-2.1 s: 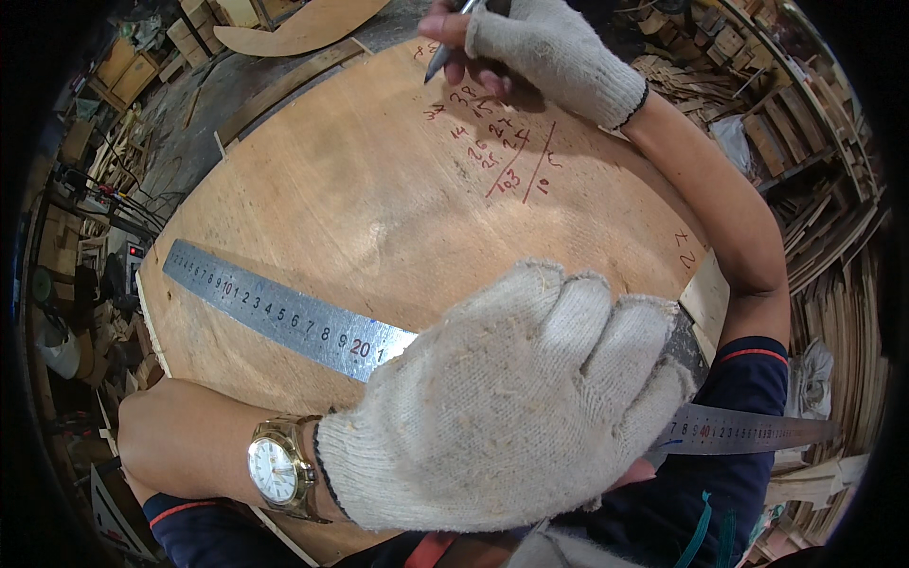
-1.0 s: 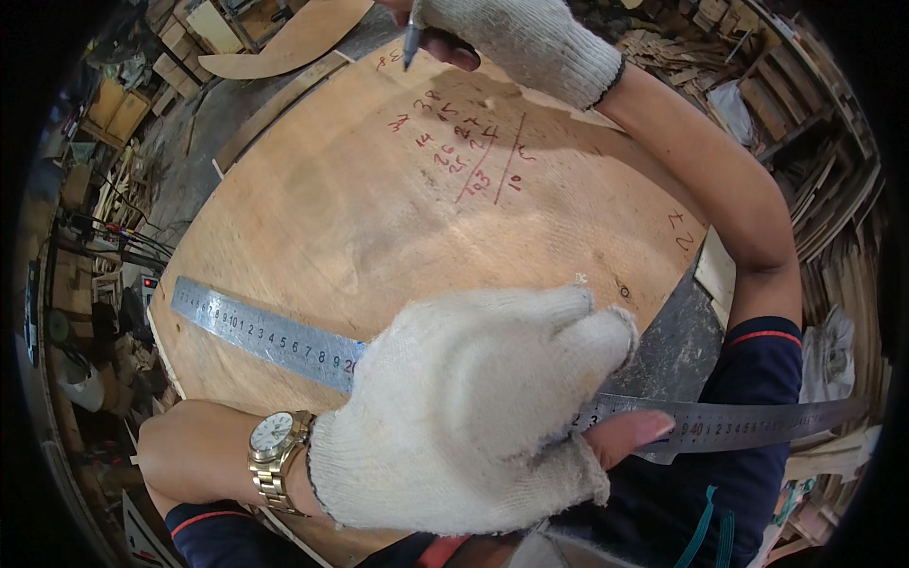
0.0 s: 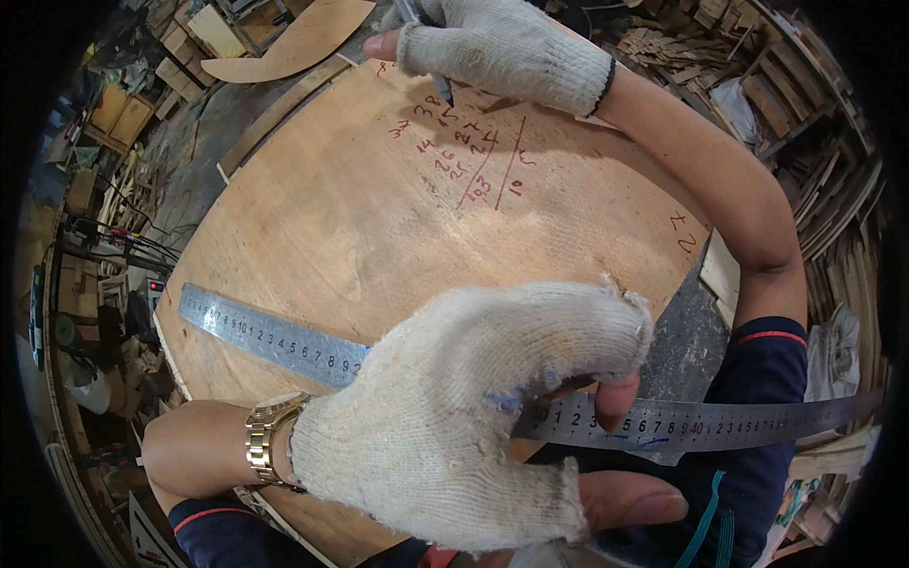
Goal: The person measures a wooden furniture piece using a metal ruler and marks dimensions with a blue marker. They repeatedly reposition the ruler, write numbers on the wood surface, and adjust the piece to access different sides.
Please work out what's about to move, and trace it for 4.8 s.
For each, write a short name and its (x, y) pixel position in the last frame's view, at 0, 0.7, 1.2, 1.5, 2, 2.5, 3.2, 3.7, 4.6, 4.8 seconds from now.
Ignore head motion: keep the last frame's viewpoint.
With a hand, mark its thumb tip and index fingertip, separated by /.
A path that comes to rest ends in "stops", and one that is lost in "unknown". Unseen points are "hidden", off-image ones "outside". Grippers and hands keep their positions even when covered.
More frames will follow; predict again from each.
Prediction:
blue marker pen: (420, 34) (414, 37) (415, 35) (415, 35) (436, 72) (435, 59) (431, 34) (424, 39) hidden hidden
left hand: (643, 510)/(594, 408) (645, 524)/(640, 415) (626, 552)/(621, 416) (661, 564)/(654, 416) (623, 481)/(630, 395) (616, 466)/(612, 405) (600, 463)/(587, 411) (607, 456)/(588, 403) (148, 33)/(264, 45) (196, 33)/(269, 51)
right hand: (363, 46)/(407, 70) (369, 52)/(415, 76) (371, 50)/(422, 77) (371, 53)/(419, 77) (407, 146)/(457, 126) (400, 93)/(420, 92) (381, 11)/(418, 31) (371, 10)/(412, 36) (374, 15)/(403, 44) (388, 15)/(410, 39)

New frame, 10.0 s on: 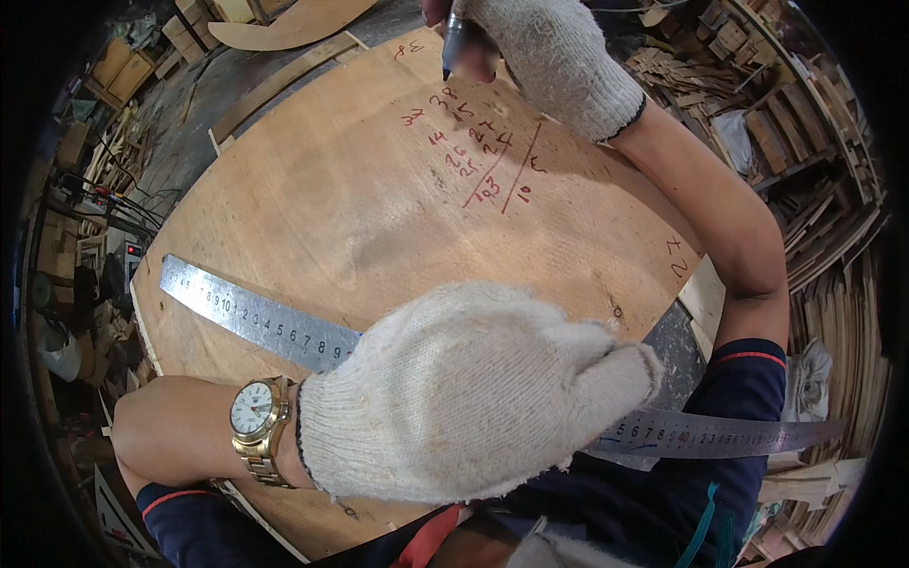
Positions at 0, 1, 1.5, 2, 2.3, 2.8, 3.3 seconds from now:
blue marker pen: (454, 30) (368, 7) (469, 7) (367, 51) (386, 42) (374, 66) (371, 84)
left hand: (550, 436)/(605, 359) (535, 453)/(560, 360) (614, 404)/(618, 395) (582, 449)/(603, 340) (534, 453)/(589, 366) (512, 447)/(551, 378) (555, 456)/(584, 371)
right hand: outside/(441, 19) outside (402, 6)/outside (396, 16)/(348, 1) (403, 37)/(353, 19) (407, 68)/(365, 59) (414, 74)/(368, 62)

